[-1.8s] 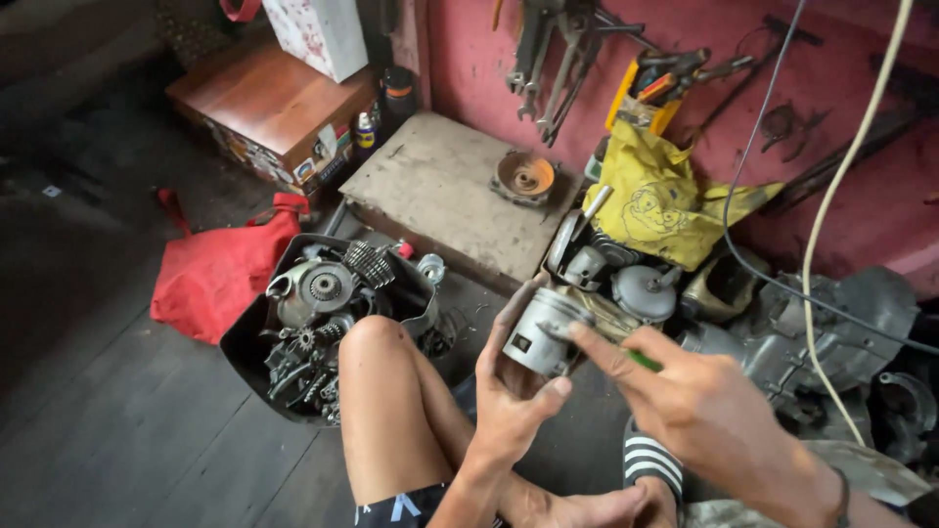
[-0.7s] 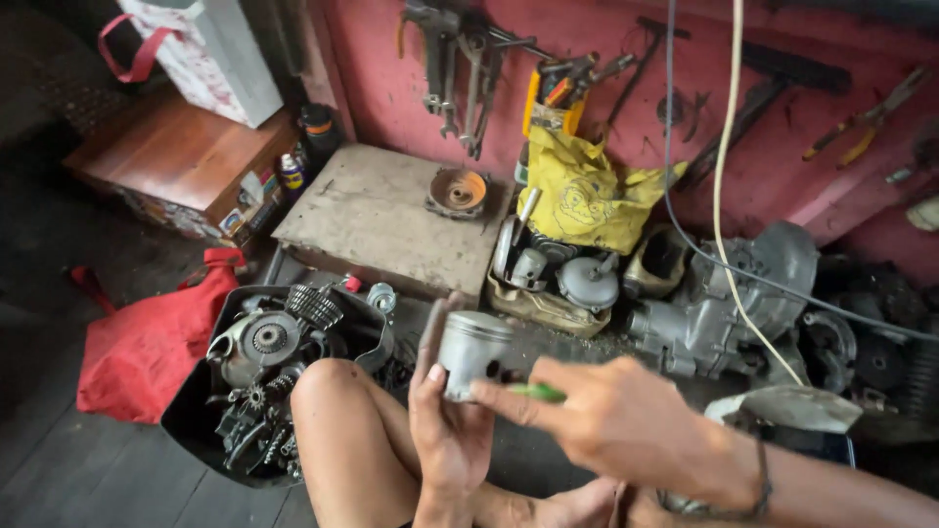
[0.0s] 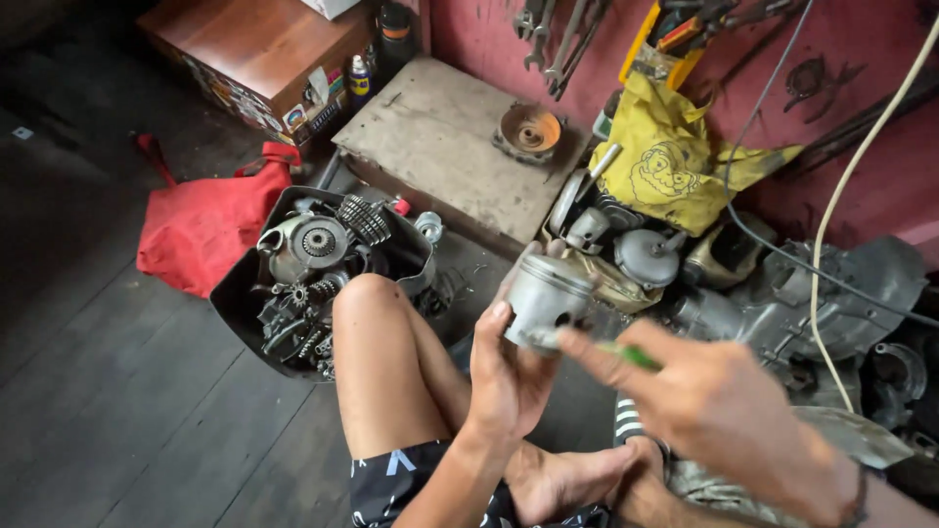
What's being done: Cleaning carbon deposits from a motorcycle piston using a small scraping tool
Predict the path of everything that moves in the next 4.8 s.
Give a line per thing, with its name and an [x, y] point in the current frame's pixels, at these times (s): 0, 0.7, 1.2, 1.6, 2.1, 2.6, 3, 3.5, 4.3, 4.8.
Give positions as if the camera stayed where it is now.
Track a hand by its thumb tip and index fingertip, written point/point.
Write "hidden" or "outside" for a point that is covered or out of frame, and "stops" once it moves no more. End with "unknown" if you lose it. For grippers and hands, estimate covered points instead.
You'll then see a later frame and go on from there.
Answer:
silver motorcycle piston: [549, 304] [554, 310] [539, 315] [536, 321] [537, 324] [544, 331] [537, 335] [549, 330] [546, 331] [545, 347]
small green-handled scraping tool: [625, 353] [620, 364] [609, 368] [623, 354] [602, 379] [598, 390] [604, 372] [596, 381] [671, 339] [649, 366]
left hand: [509, 306]/[541, 245] [516, 313]/[548, 249] [500, 310]/[540, 258] [509, 322]/[524, 271] [503, 310]/[531, 273] [512, 307]/[544, 275] [483, 310]/[538, 285] [486, 305]/[544, 278] [582, 373]/[558, 265] [580, 392]/[564, 292]
right hand: [638, 383]/[575, 325] [632, 390]/[566, 337] [633, 392]/[558, 342] [635, 386]/[558, 341] [646, 398]/[557, 349] [639, 409]/[551, 363] [621, 402]/[552, 344] [618, 405]/[549, 354] [665, 394]/[595, 327] [653, 406]/[586, 342]

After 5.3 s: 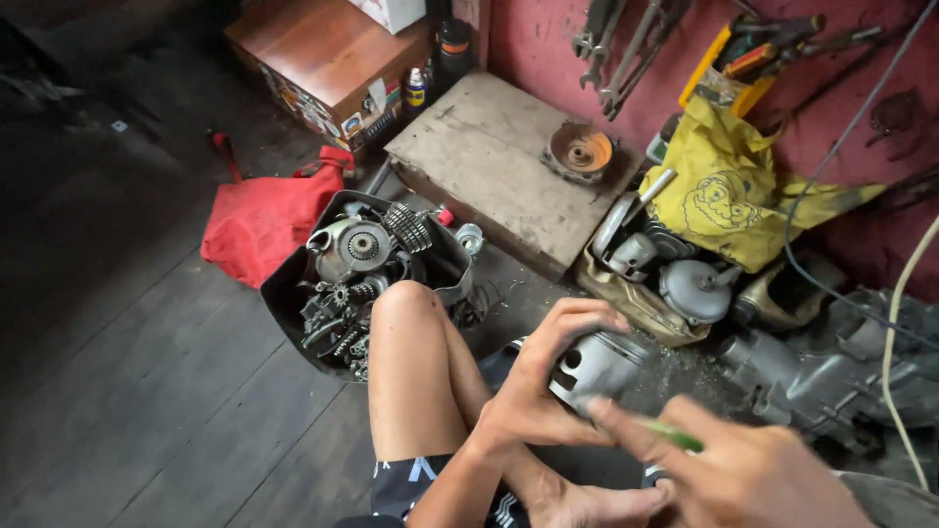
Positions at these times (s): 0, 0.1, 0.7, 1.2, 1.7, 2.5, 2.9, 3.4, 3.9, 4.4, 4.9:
small green-handled scraping tool: [666, 431] [696, 396] [656, 427] [680, 419] [702, 383] [654, 423] [680, 400] [652, 420] [646, 417] stops
right hand: [683, 470]/[618, 388] [687, 465]/[620, 379] [684, 457]/[605, 388] [683, 458]/[607, 397] [657, 473]/[617, 374] [689, 444]/[609, 383] [705, 423]/[618, 370] [688, 443]/[605, 383] [676, 447]/[594, 384] [669, 457]/[595, 381] [674, 456]/[596, 388]

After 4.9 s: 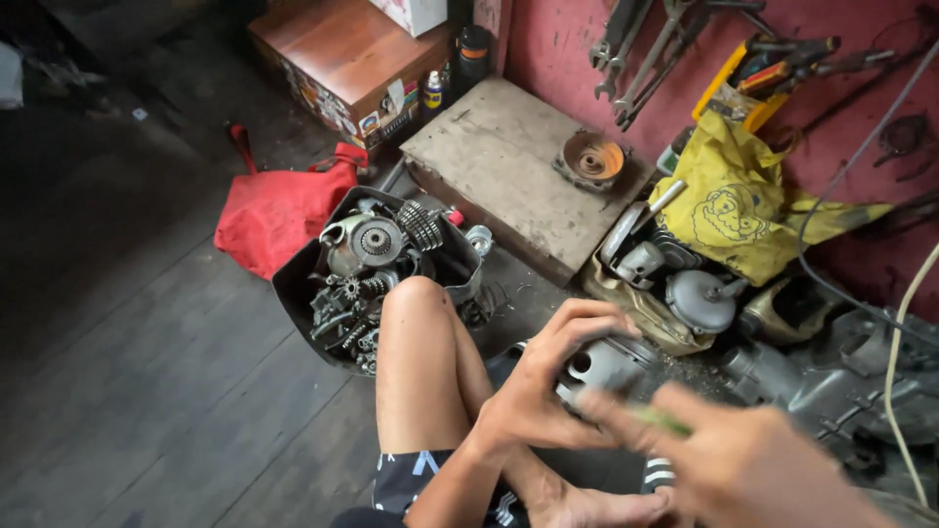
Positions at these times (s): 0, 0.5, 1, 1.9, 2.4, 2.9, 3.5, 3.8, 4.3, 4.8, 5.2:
small green-handled scraping tool: [654, 418] [666, 417] [678, 408] [645, 431] [637, 436] [644, 416] [712, 377] [657, 421] [669, 419] [652, 422] [711, 380]
right hand: [680, 463]/[608, 390] [681, 431]/[606, 358] [683, 435]/[606, 363] [677, 472]/[601, 391] [669, 469]/[590, 396] [670, 457]/[594, 382] [700, 433]/[620, 355] [686, 448]/[604, 377] [693, 448]/[617, 372] [681, 468]/[610, 379] [694, 443]/[626, 363]

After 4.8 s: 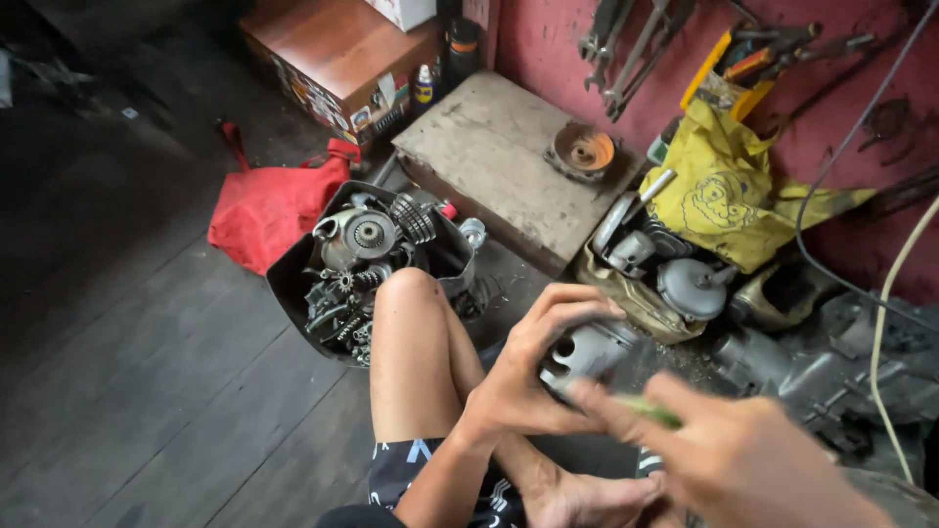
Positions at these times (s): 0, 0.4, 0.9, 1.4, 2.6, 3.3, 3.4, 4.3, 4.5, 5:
small green-handled scraping tool: [643, 408] [699, 365] [705, 370] [693, 376] [694, 381] [687, 384] [674, 404] [675, 402] [646, 425] [653, 423]
right hand: [673, 452]/[601, 366] [685, 427]/[616, 350] [687, 432]/[618, 352] [687, 433]/[616, 353] [683, 436]/[612, 362] [676, 452]/[608, 371] [684, 441]/[608, 369] [681, 457]/[604, 373] [664, 493]/[595, 387] [661, 469]/[601, 380]

